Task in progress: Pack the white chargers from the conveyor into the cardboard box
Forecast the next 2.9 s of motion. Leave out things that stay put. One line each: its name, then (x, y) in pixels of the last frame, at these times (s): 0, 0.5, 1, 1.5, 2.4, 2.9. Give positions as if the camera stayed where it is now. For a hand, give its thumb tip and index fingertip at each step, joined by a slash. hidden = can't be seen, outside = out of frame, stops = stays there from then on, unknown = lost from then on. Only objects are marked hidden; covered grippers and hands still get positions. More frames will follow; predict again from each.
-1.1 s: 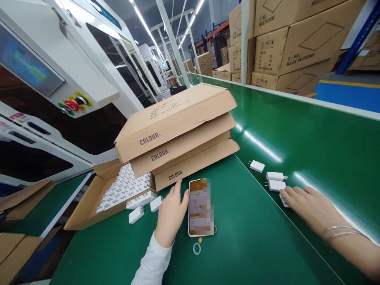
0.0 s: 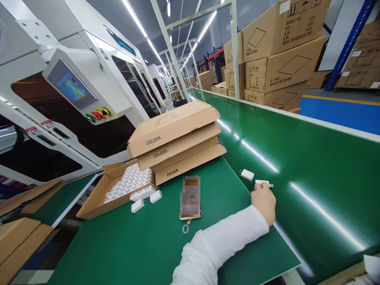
pair of white USB chargers: (262, 184) (260, 175) (322, 206) outside hidden hidden
left hand: (269, 204)/(267, 193) (272, 182)/(270, 179) (310, 216)/(297, 204) outside outside outside

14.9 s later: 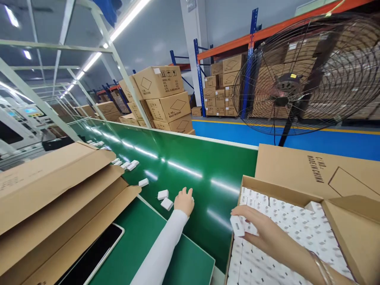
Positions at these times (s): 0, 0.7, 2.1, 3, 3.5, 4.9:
white USB charger: (237, 226) (291, 215) hidden hidden hidden hidden
white USB charger: (210, 199) (277, 202) hidden hidden hidden hidden
bunch of four white USB chargers: (166, 200) (166, 200) (166, 200) (201, 217) (203, 215) (200, 213)
left hand: (190, 200)/(192, 191) (272, 224)/(265, 197) (261, 190)/(269, 188) (219, 234)/(222, 229) (190, 222)/(195, 217) (194, 224)/(196, 204)
right hand: (244, 230)/(231, 218) (293, 226)/(279, 208) (306, 203)/(298, 198) (213, 206)/(214, 205) (209, 209)/(206, 203) (199, 220)/(195, 201)

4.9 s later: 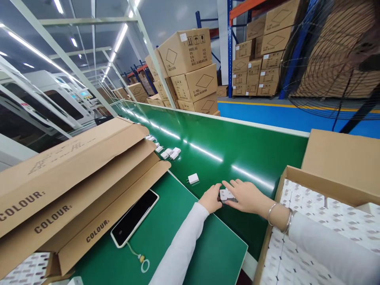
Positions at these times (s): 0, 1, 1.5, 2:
bunch of four white USB chargers: (226, 195) (340, 257) (367, 281) outside
white USB charger: (193, 179) (225, 183) (310, 250) (290, 208)
left hand: (222, 205)/(223, 186) (220, 191)/(223, 182) (287, 250)/(289, 225) (282, 216)/(274, 198)
right hand: (227, 202)/(224, 184) (310, 208)/(318, 254) (313, 217)/(310, 263) (339, 188)/(325, 209)

